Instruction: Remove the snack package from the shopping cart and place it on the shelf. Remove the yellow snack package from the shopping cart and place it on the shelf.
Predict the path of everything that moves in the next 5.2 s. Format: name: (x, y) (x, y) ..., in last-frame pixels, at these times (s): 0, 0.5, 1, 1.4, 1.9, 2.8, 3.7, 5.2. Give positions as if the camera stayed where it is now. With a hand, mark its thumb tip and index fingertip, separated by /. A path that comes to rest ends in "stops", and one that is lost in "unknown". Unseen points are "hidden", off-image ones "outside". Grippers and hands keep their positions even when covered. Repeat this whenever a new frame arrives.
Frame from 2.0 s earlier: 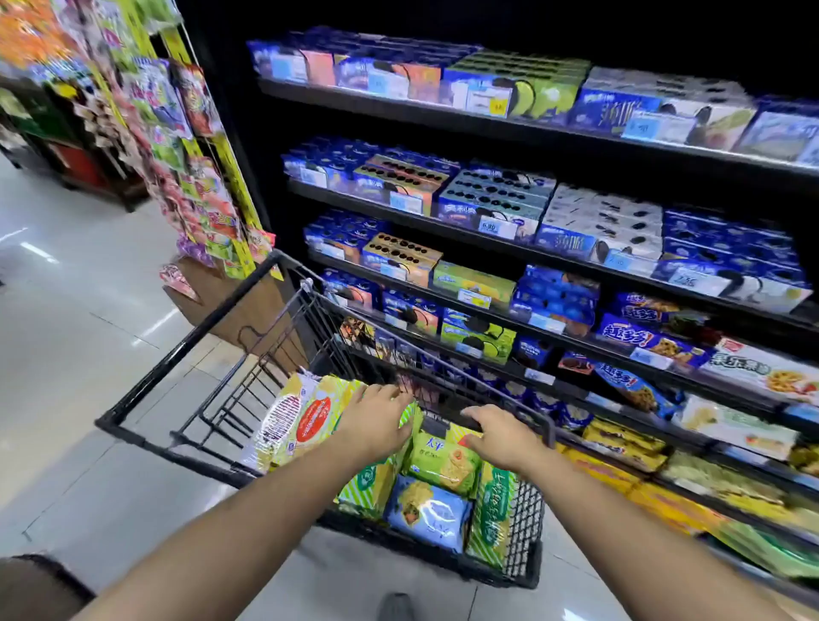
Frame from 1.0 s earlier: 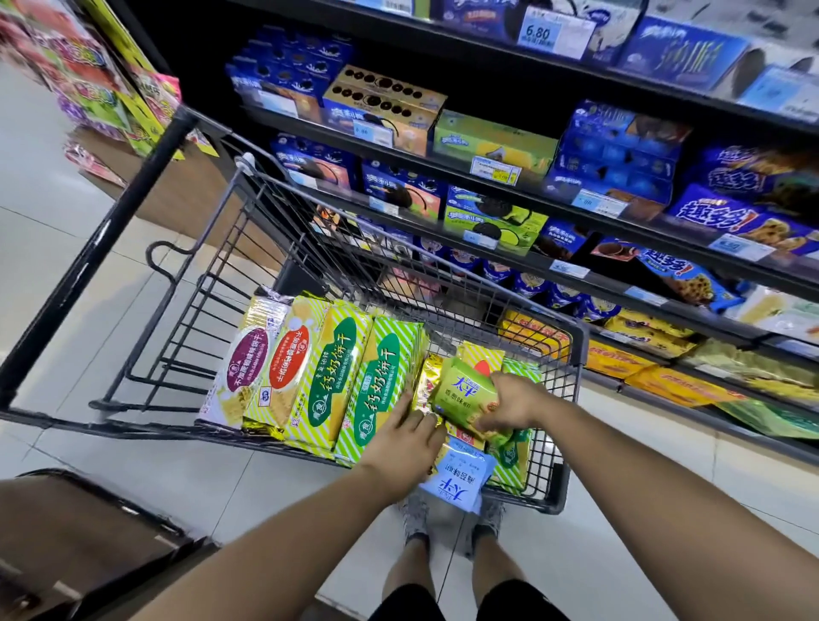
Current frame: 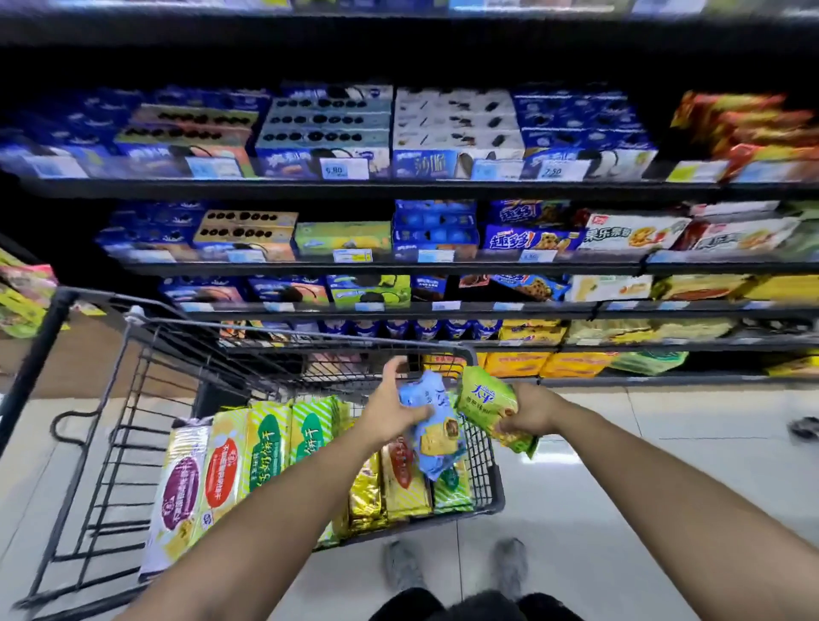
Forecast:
light blue cracker packet: (433, 423) (604, 382) outside outside outside outside outside hidden
small lime green cracker packet: (493, 410) (688, 389) outside outside outside outside outside hidden
left hand: (431, 411)/(409, 366) (582, 366)/(550, 335) outside outside outside outside outside outside
right hand: (495, 429)/(506, 402) (680, 394)/(693, 367) outside outside outside outside outside outside

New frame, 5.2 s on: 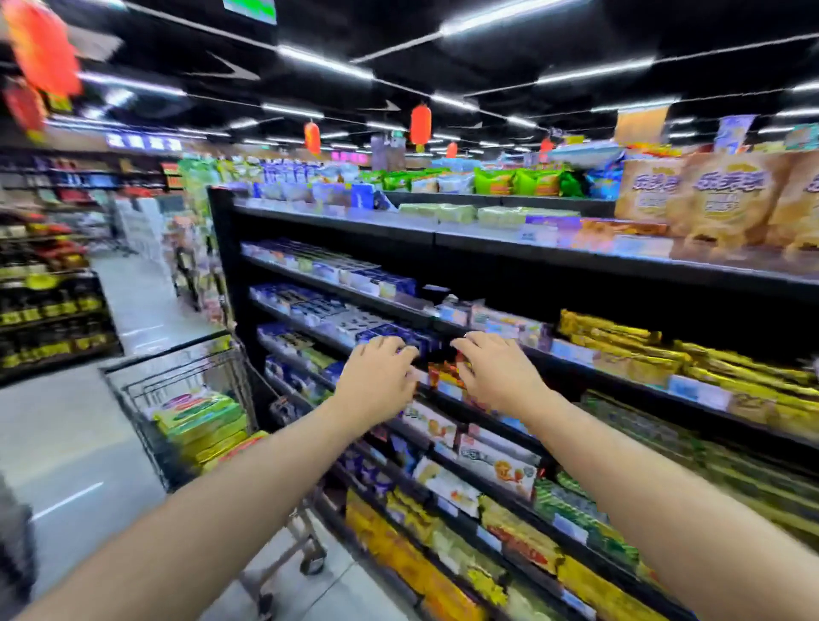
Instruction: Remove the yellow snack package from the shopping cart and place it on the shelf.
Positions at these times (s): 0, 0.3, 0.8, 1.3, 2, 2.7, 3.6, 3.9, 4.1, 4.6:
yellow striped biscuit pack with red oval label: (237, 451) (237, 451) (237, 451) (237, 451) (237, 451) (237, 451) (240, 459) (235, 451) (238, 439) (274, 376)
left hand: (413, 371)/(412, 353) (258, 397)/(261, 385) (163, 385)/(161, 385) (116, 400)/(132, 392) (153, 395)/(156, 397) (200, 415)/(215, 407) (238, 436)/(253, 436) (234, 430)/(244, 433) (235, 417)/(239, 423) (273, 369)/(270, 388)
right hand: (459, 363)/(454, 342) (312, 385)/(309, 368) (230, 378)/(225, 368) (204, 383)/(203, 379) (211, 398)/(215, 398) (230, 410)/(255, 409) (251, 436)/(273, 445) (245, 425)/(270, 443) (253, 416)/(281, 431) (287, 371)/(296, 387)

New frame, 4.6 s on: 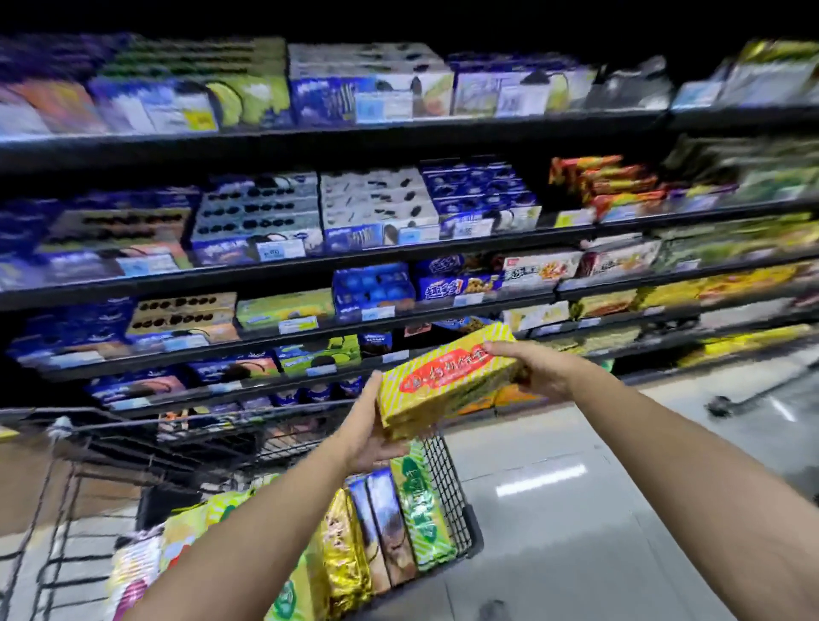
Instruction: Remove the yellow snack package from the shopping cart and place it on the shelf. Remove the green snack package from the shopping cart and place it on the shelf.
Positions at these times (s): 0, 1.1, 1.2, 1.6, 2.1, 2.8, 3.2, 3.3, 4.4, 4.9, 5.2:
yellow striped biscuit pack with red oval label: (447, 379) outside outside outside outside outside outside (817, 245) (781, 227) (788, 227) (788, 227)
left hand: (378, 376)/(412, 404) outside/(802, 325) outside/(816, 320) outside outside outside/(805, 261) (795, 269)/(781, 264) (791, 265)/(773, 258) (748, 241)/(734, 240) (796, 254)/(776, 250) (796, 276)/(771, 277)
right hand: (481, 351)/(482, 360) outside outside outside outside outside outside outside (802, 234)/(800, 235) (818, 242)/(805, 238) (811, 258)/(789, 253)

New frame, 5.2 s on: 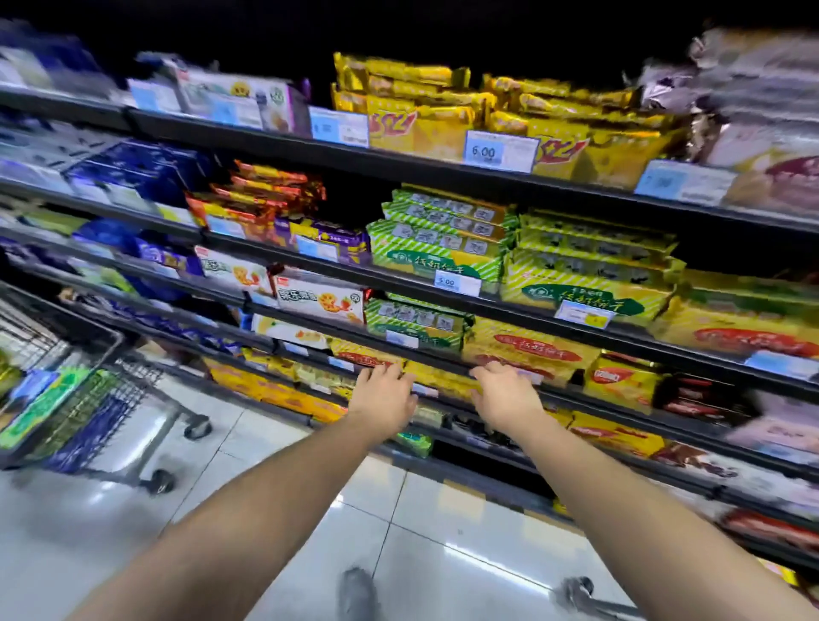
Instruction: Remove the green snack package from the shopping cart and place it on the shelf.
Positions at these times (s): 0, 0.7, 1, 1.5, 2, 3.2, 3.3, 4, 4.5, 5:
green striped biscuit pack: (45, 403) (45, 403) (45, 403) (45, 403) (41, 397) (34, 375) (26, 362) (28, 337) (151, 376) (323, 470)
left hand: (414, 394)/(405, 383) (14, 391)/(20, 383) outside outside outside outside outside outside (112, 363)/(122, 372) (283, 446)/(292, 451)
right hand: (474, 388)/(474, 372) (79, 358)/(90, 350) (1, 352)/(13, 344) (11, 362)/(25, 351) (35, 374)/(62, 353) outside/(45, 346) outside/(43, 330) (3, 316)/(77, 308) (146, 348)/(201, 374) (353, 475)/(360, 502)

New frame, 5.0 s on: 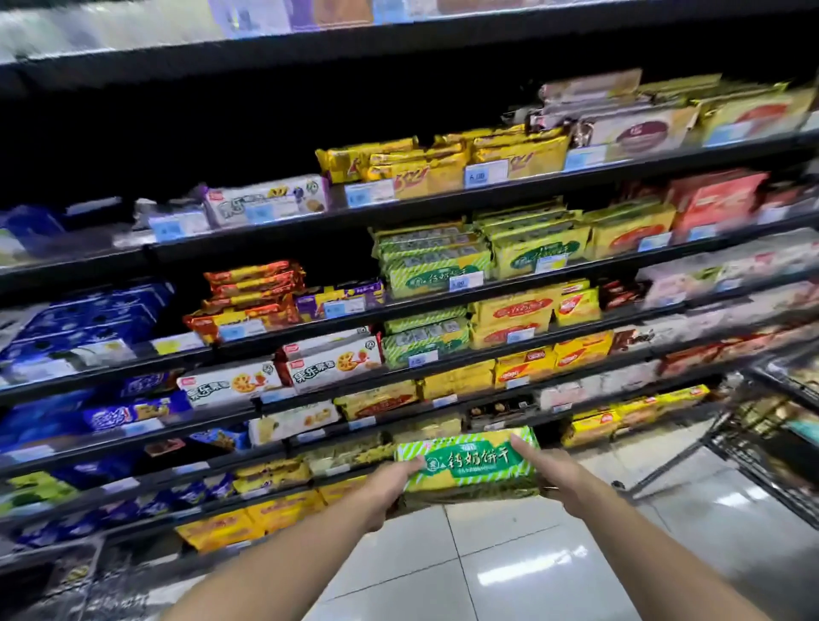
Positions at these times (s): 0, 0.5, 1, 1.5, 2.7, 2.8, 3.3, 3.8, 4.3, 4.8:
green striped biscuit pack: (467, 464) (480, 405) (458, 365) (469, 351) (433, 242) stops
left hand: (430, 463)/(425, 476) (439, 405)/(436, 418) (428, 397)/(414, 379) (442, 387)/(409, 360) (391, 258)/(368, 231) (393, 258)/(367, 230) (393, 260)/(370, 242) (409, 310)/(401, 313) (266, 516)/(255, 490) outside
right hand: (506, 436)/(516, 459) (523, 421)/(519, 414) (497, 375)/(498, 356) (508, 358)/(507, 328) (480, 244)/(485, 247) (486, 245)/(489, 244) (492, 245)/(500, 245) (467, 295)/(473, 298) (325, 443)/(336, 437) outside

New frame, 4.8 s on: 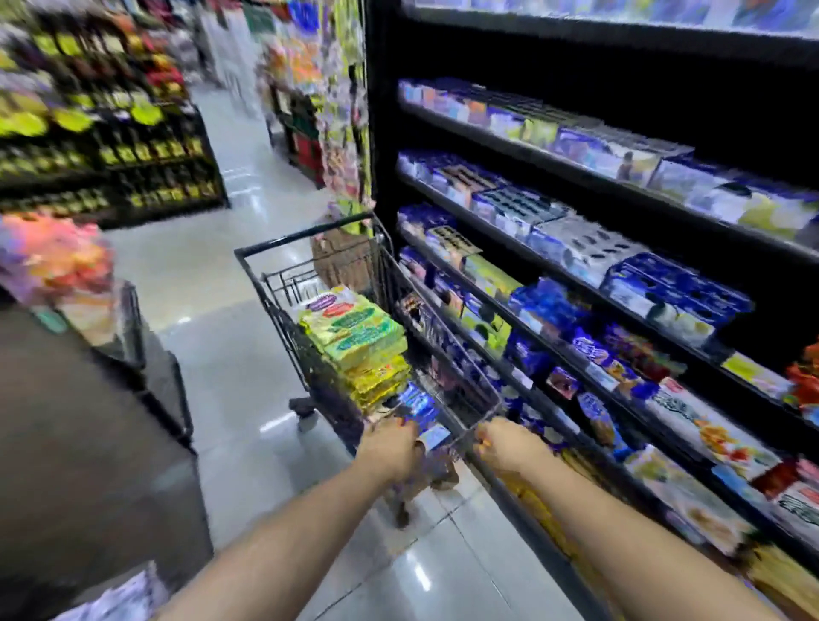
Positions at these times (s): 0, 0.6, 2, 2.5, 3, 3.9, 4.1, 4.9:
green striped biscuit pack: (365, 341) (365, 341) (408, 338) (511, 388) outside outside outside outside
left hand: (419, 445)/(412, 433) (346, 373)/(342, 372) (371, 332)/(368, 329) (475, 356)/(481, 372) (680, 519)/(672, 545) outside outside outside
right hand: (476, 446)/(482, 442) (403, 360)/(410, 356) (424, 322)/(430, 331) (541, 388)/(541, 391) outside outside outside outside

